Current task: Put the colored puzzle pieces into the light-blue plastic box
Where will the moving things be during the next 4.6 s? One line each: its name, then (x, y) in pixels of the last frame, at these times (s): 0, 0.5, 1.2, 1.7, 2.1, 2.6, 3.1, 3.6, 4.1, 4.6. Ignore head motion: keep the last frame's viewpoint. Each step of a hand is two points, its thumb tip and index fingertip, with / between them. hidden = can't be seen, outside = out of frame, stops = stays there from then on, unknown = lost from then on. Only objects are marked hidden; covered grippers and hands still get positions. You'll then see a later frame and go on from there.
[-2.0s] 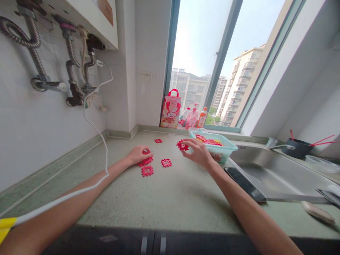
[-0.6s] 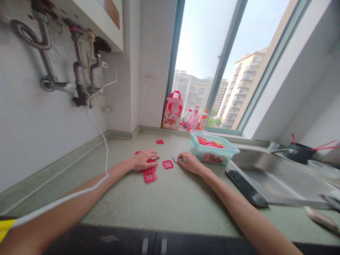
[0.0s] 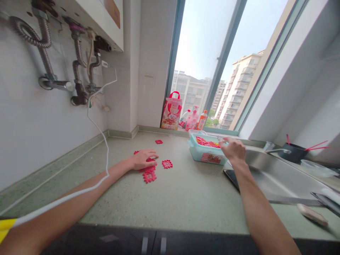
red puzzle piece: (167, 164) (167, 164) (175, 161) stops
red puzzle piece: (136, 152) (136, 152) (136, 152) (138, 153) (140, 153) (141, 153) (144, 158) (144, 156) stops
left hand: (156, 164)/(159, 158) (156, 163)/(158, 158) (156, 163)/(158, 158) (154, 157)/(157, 155) (141, 154)/(136, 154) (146, 165)/(145, 157) (148, 173)/(146, 164) (148, 157)/(147, 161) (148, 158)/(148, 153) (148, 162)/(147, 155)
right hand: (220, 141)/(223, 139) (207, 141)/(205, 137) (175, 164)/(174, 161) (177, 164)/(175, 161) stops

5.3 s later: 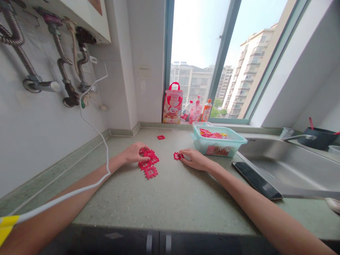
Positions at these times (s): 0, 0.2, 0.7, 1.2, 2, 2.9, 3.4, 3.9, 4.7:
red puzzle piece: (178, 156) (178, 156) (178, 156) (178, 155) (168, 170) (176, 153) (230, 130) hidden hidden
red puzzle piece: (149, 153) (149, 153) (149, 153) (154, 152) (162, 170) (173, 151) (229, 130) hidden hidden
left hand: (150, 159)/(149, 152) (150, 159)/(150, 152) (149, 157)/(150, 150) (154, 160)/(154, 151) (149, 148)/(148, 148) (139, 143)/(138, 144) (140, 144)/(139, 145) (143, 150)/(138, 147) (146, 166)/(143, 161)
right hand: (181, 159)/(177, 157) (181, 159)/(177, 157) (181, 159)/(177, 157) (181, 159)/(178, 158) (173, 173)/(170, 169) (181, 158)/(178, 154) (228, 132)/(232, 130) (197, 141)/(193, 139) (180, 157)/(176, 155)

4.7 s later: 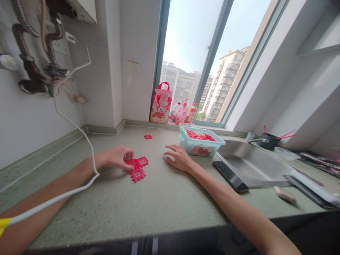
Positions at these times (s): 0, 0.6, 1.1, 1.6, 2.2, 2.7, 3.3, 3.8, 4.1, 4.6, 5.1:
red puzzle piece: (138, 174) (138, 174) (138, 174) (138, 174) (138, 174) (138, 174) (151, 179) (152, 170) (151, 166) (151, 166) (155, 159)
red puzzle piece: (128, 158) (138, 156) (141, 155) (144, 159) (147, 161) (150, 161) (151, 164) (149, 164) (150, 165) (150, 165) (156, 159)
red puzzle piece: (133, 164) (133, 164) (133, 164) (147, 164) (147, 164) (149, 166) (149, 167) (147, 166) (148, 167) (150, 166) (162, 159)
red puzzle piece: (142, 161) (142, 161) (155, 160) (156, 161) (160, 161) (153, 159) (150, 163) (148, 163) (149, 164) (151, 164) (161, 157)
left hand: (132, 168)/(130, 163) (144, 163)/(144, 157) (143, 160)/(142, 154) (148, 164)/(149, 157) (149, 165)/(147, 161) (155, 171)/(153, 155) (153, 169)/(153, 163) (151, 172)/(153, 163) (151, 173)/(154, 153) (141, 149)/(144, 143) (150, 140)/(150, 138)
right hand: (168, 158)/(164, 156) (158, 168)/(154, 163) (158, 164)/(157, 163) (156, 166)/(156, 164) (162, 164)/(161, 159) (155, 164)/(155, 160) (154, 179)/(151, 177) (156, 178)/(151, 170) (155, 169)/(152, 165) (155, 171)/(151, 166) (161, 164)/(158, 158)

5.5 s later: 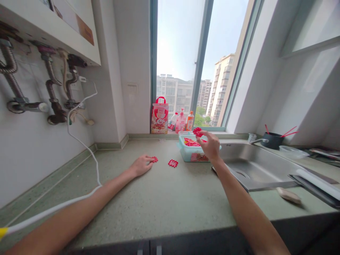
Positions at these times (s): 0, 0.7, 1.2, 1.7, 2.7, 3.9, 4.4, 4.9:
small red puzzle piece: (154, 159) (155, 166) (155, 169) (154, 154) (156, 165) (155, 168) (158, 167) (158, 166)
red puzzle piece: (173, 164) (173, 164) (167, 162) (160, 154) (157, 171) (159, 169) (160, 167) (160, 166)
left hand: (152, 163)/(156, 161) (155, 168)/(158, 167) (155, 171)/(154, 160) (153, 158)/(153, 151) (158, 167)/(158, 165) (159, 169)/(156, 173) (159, 174)/(159, 161) (159, 174)/(160, 161)
right hand: (197, 137)/(198, 134) (178, 152)/(175, 150) (166, 166)/(161, 161) (162, 158)/(164, 159) (160, 172)/(157, 171) (159, 174)/(156, 165) (160, 174)/(157, 164) (158, 175)/(158, 164)

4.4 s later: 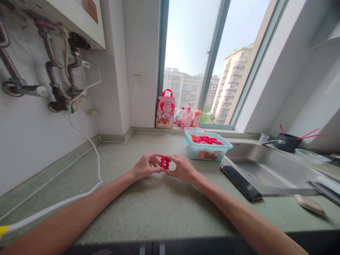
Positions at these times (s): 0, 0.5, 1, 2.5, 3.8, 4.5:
small red puzzle piece: (163, 163) (163, 162) (163, 162) (163, 161) (163, 163) (215, 131)
red puzzle piece: (166, 163) (165, 162) (165, 162) (165, 161) (164, 163) (216, 131)
left hand: (164, 171)/(165, 157) (165, 171)/(165, 156) (165, 171)/(164, 155) (162, 164)/(167, 159) (161, 162)/(168, 163) (166, 167)/(169, 166)
right hand: (165, 170)/(163, 160) (163, 171)/(163, 159) (164, 170)/(164, 160) (165, 167)/(162, 155) (163, 169)/(160, 157) (211, 133)/(216, 128)

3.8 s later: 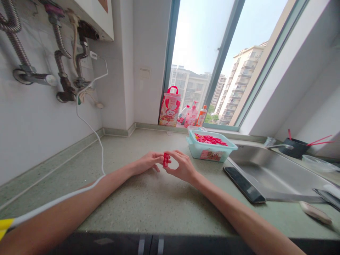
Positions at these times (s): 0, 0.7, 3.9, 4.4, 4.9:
light-blue plastic box: (211, 147) (211, 147) (206, 146) (171, 145) (164, 147)
small red puzzle piece: (166, 159) (221, 131) hidden hidden hidden
red puzzle piece: (167, 159) (221, 131) hidden hidden hidden
left hand: (165, 159)/(171, 160) (169, 164)/(171, 163) unknown
right hand: (166, 165)/(163, 154) (216, 133)/(221, 129) (214, 142)/(215, 140) (182, 146)/(183, 143) (195, 142)/(197, 136)

